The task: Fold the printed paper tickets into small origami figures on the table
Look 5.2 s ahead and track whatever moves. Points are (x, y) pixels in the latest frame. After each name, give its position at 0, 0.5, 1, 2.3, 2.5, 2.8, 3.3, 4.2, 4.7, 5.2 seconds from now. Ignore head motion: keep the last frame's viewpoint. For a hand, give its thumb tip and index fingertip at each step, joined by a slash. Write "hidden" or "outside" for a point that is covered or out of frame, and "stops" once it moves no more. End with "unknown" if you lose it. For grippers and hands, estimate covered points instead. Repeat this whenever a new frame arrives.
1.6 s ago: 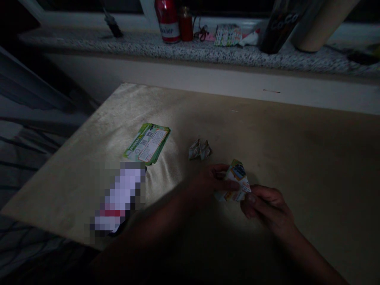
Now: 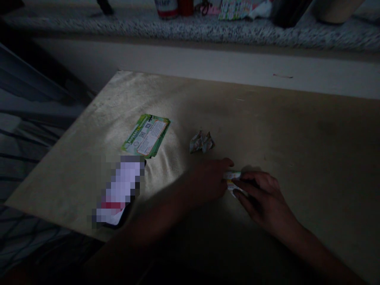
left hand: (226, 182)/(234, 168) (217, 174)/(221, 171) (229, 205)/(234, 196) (229, 206)/(241, 191) (231, 209)/(240, 192) (230, 209)/(238, 195) (229, 196)/(232, 186) (229, 200)/(229, 185) (226, 191)/(224, 186) (223, 182)/(218, 181)
right hand: (238, 194)/(233, 183) (238, 194)/(233, 183) (248, 188)/(253, 171) (243, 184)/(250, 161) (244, 183)/(245, 161) (259, 167)/(260, 150) (246, 185)/(245, 185) (242, 200)/(237, 187) (244, 192)/(238, 188) (242, 186)/(240, 186)

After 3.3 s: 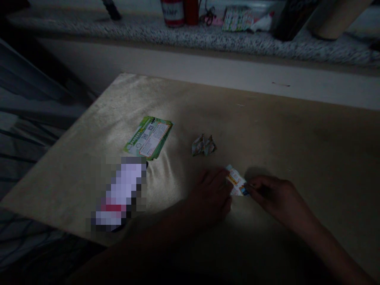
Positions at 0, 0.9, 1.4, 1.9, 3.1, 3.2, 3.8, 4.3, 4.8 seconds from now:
folded printed paper ticket: (236, 182) (235, 190) (234, 189) (234, 188) (237, 188) (237, 188) (235, 189) (236, 186) (238, 185)
left hand: (231, 198)/(233, 189) (231, 202)/(230, 187) (228, 193)/(226, 188) (224, 184)/(220, 184) (234, 191)/(222, 181) (235, 190)/(223, 182) (217, 188)/(214, 187) (231, 207)/(235, 191) (233, 206)/(236, 186)
right hand: (247, 188)/(245, 187) (243, 203)/(238, 189) (245, 195)/(239, 190) (243, 188)/(241, 189) (253, 189)/(253, 187) (253, 189)/(253, 189) (254, 190)/(253, 190) (252, 201)/(243, 191) (252, 203)/(244, 188)

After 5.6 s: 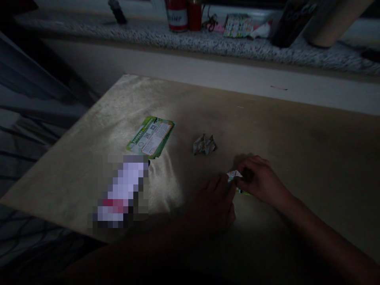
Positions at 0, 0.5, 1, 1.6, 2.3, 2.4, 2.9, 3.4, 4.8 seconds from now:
folded printed paper ticket: (236, 179) (239, 183) (239, 188) (238, 185) (239, 190) (239, 191) (230, 182) (228, 191) (229, 201)
left hand: (233, 205)/(236, 183) (234, 205)/(236, 183) (233, 206)/(233, 188) (233, 206)/(233, 190) (233, 205)/(233, 188) (233, 205)/(234, 188) (228, 189)/(228, 184) (231, 192)/(232, 187) (224, 193)/(232, 184)
right hand: (238, 177)/(239, 174) (239, 169)/(238, 168) (231, 174)/(234, 173) (243, 180)/(236, 172) (239, 175)/(240, 177) (240, 176)/(241, 176) (238, 187)/(236, 184) (235, 190)/(232, 191) (233, 188)/(227, 191)

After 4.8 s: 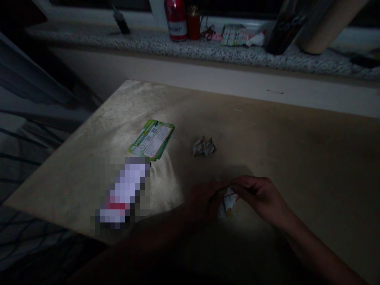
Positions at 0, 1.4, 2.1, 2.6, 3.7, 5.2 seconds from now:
folded printed paper ticket: (228, 201) (232, 193) (234, 191) (235, 190) (249, 206) (251, 223)
left hand: (223, 193)/(231, 185) (228, 197)/(226, 178) (232, 208)/(232, 188) (228, 188)/(228, 177) (243, 194)/(236, 193) (235, 208)/(233, 207)
right hand: (232, 188)/(226, 191) (242, 185)/(235, 181) (243, 186)/(240, 182) (240, 186)/(240, 181) (243, 196)/(243, 191) (239, 215)/(237, 209)

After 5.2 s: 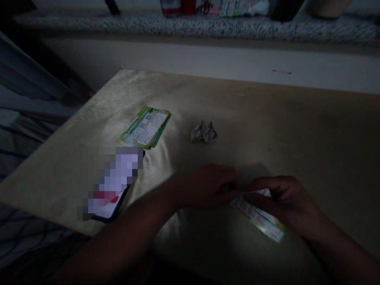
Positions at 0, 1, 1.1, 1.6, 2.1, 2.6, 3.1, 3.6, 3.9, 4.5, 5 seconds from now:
folded printed paper ticket: (259, 214) (265, 217) (265, 217) (258, 182) (244, 182) (239, 191) (239, 198) (235, 192) stops
left hand: (240, 197)/(237, 196) (247, 207)/(231, 209) (246, 207)/(230, 209) (239, 180)/(228, 192) (244, 182)/(234, 184) (247, 191)/(239, 191) (245, 202)/(237, 200) (245, 194)/(234, 194) (245, 192)/(234, 193) (247, 194)/(234, 194) (247, 195)/(238, 195)
right hand: (245, 205)/(242, 198) (248, 209)/(250, 206) (248, 210)/(249, 206) (273, 176)/(260, 171) (255, 182)/(255, 193) (261, 185)/(259, 199) (252, 204)/(249, 213) (247, 202)/(246, 204) (247, 196)/(249, 206) (246, 193)/(247, 198) (261, 184)/(259, 203)

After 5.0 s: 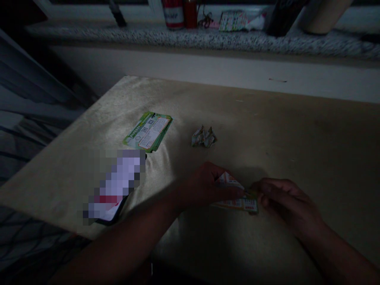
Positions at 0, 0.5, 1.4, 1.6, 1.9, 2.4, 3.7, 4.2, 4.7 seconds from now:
folded printed paper ticket: (235, 195) (235, 205) (234, 204) (234, 204) (233, 202) (233, 201) (235, 200) (232, 195) (231, 187)
left hand: (245, 197)/(237, 197) (247, 209)/(238, 208) (245, 208)/(237, 206) (246, 208)/(237, 206) (245, 206)/(235, 204) (246, 209)/(236, 204) (247, 205)/(237, 203) (244, 198)/(236, 200) (245, 191)/(237, 193)
right hand: (258, 187)/(257, 205) (249, 209)/(250, 218) (245, 208)/(248, 218) (244, 207)/(248, 217) (245, 205)/(249, 215) (245, 203)/(249, 214) (246, 204)/(252, 214) (245, 199)/(252, 209) (246, 193)/(247, 199)

